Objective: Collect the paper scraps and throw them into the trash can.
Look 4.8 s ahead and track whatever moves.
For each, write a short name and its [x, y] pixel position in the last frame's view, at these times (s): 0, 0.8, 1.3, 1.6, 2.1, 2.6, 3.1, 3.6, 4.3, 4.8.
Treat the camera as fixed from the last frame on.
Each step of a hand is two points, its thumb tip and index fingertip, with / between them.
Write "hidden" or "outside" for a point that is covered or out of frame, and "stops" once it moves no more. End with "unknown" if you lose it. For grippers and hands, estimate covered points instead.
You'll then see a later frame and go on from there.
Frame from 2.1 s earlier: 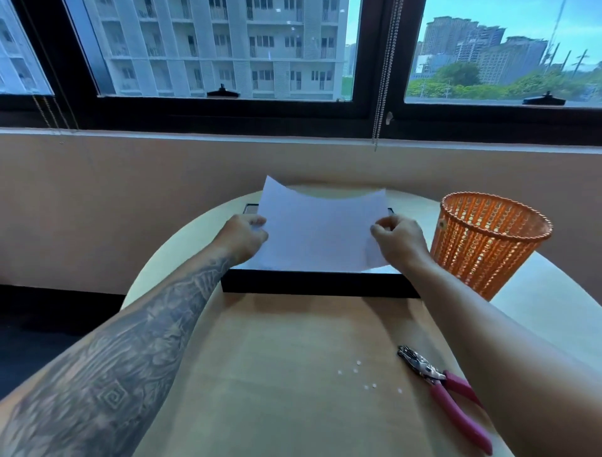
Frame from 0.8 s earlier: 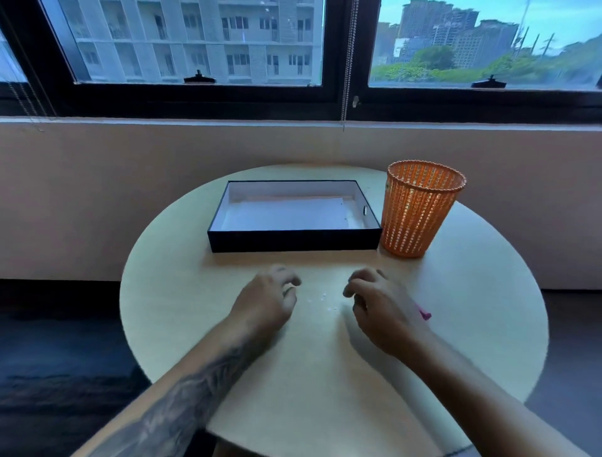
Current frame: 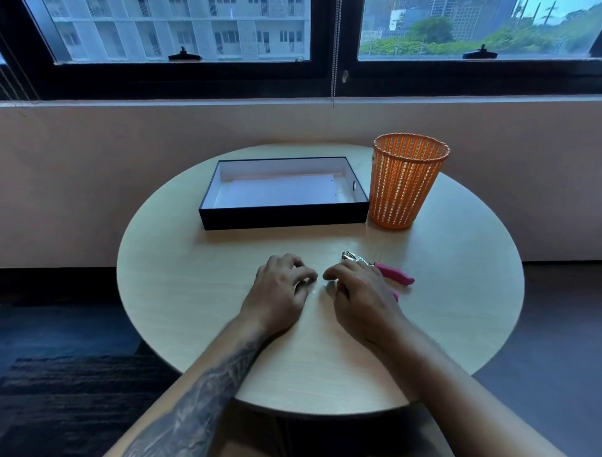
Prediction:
pink-handled hole punch: [375, 269] [375, 269] [375, 269] [375, 269] [375, 269] [370, 269] [368, 250] [373, 250] stops
left hand: [310, 280]/[316, 276] [299, 280]/[310, 275] [297, 289]/[316, 291] [297, 290]/[317, 295] [302, 284]/[312, 287] [299, 280]/[311, 279] stops
right hand: [332, 285]/[325, 281] [334, 284]/[319, 272] [330, 285]/[319, 288] [333, 289]/[326, 289] [342, 284]/[331, 281] [370, 274]/[369, 256] [362, 253]/[371, 244] [317, 289]/[312, 290] [320, 288]/[315, 283] [321, 281]/[323, 287]

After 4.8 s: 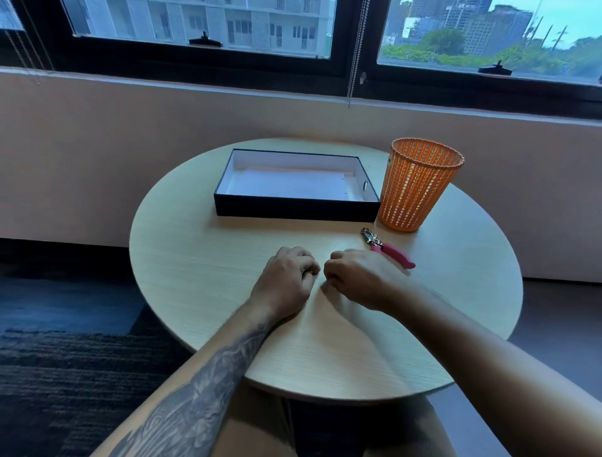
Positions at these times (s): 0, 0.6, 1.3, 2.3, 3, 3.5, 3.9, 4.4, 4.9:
small white paper scraps: [326, 279] [371, 219] [431, 148] [429, 155] hidden hidden hidden hidden hidden
left hand: [312, 271]/[319, 274] [325, 227]/[334, 226] [409, 160]/[413, 161] [412, 159]/[413, 158] [391, 176]/[396, 148] [343, 220]/[347, 216] [320, 257]/[323, 251] stops
right hand: [331, 274]/[332, 280] [372, 219]/[370, 222] [431, 143]/[428, 148] [428, 153]/[431, 152] [422, 145]/[421, 140] [368, 205]/[363, 200] [331, 276]/[327, 272] [327, 277]/[330, 280] [336, 269]/[339, 276]

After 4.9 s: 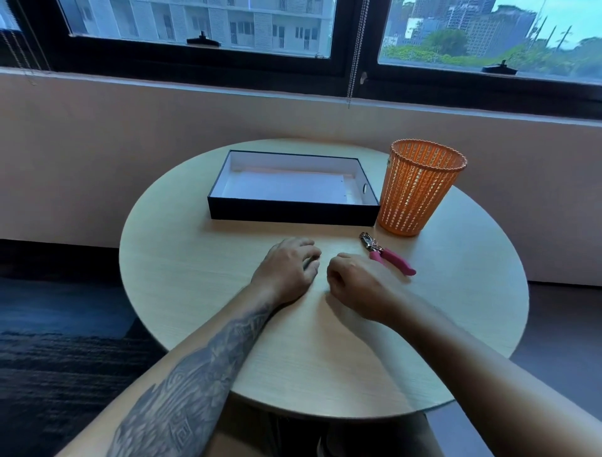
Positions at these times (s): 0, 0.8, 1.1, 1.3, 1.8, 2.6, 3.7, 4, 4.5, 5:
left hand: [317, 262]/[320, 255] [381, 167]/[383, 163] [410, 162]/[415, 147] [407, 170]/[413, 155] [406, 174]/[413, 154] [409, 175]/[412, 152] [316, 256]/[314, 246] stops
right hand: [332, 275]/[336, 283] [433, 141]/[430, 147] [434, 141]/[433, 146] [435, 147]/[432, 151] [431, 156]/[428, 155] [429, 160]/[428, 156] [325, 284]/[321, 280] [326, 286]/[321, 283] [329, 285]/[320, 281] [332, 284]/[331, 292]

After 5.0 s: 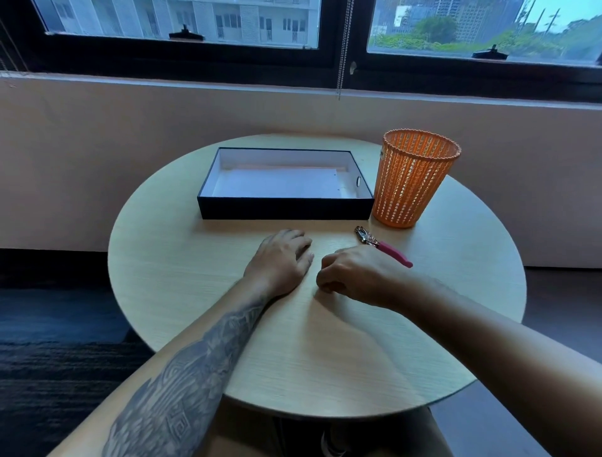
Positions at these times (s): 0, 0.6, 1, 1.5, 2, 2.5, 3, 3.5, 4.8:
left hand: [311, 251]/[310, 241] [311, 251]/[309, 241] [311, 251]/[309, 241] [311, 251]/[309, 242] [311, 250]/[309, 240] [369, 176]/[372, 164] [398, 161]/[404, 143] [363, 186]/[370, 171] [322, 248]/[325, 246]
right hand: [328, 281]/[328, 289] [336, 269]/[339, 278] [322, 278]/[333, 280] [331, 271]/[331, 280] [337, 261]/[339, 268] [416, 134]/[415, 146] [420, 140]/[417, 145] [397, 159]/[395, 154] [333, 279]/[333, 282]

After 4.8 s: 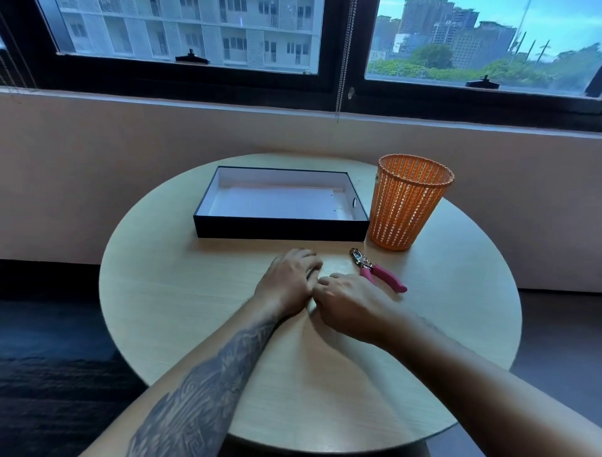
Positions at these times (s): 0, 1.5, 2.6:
left hand: [316, 270]/[320, 267] [397, 179]/[404, 173] [374, 196]/[381, 161]
right hand: [327, 303]/[327, 306] [418, 165]/[417, 172] [419, 164]/[414, 159]

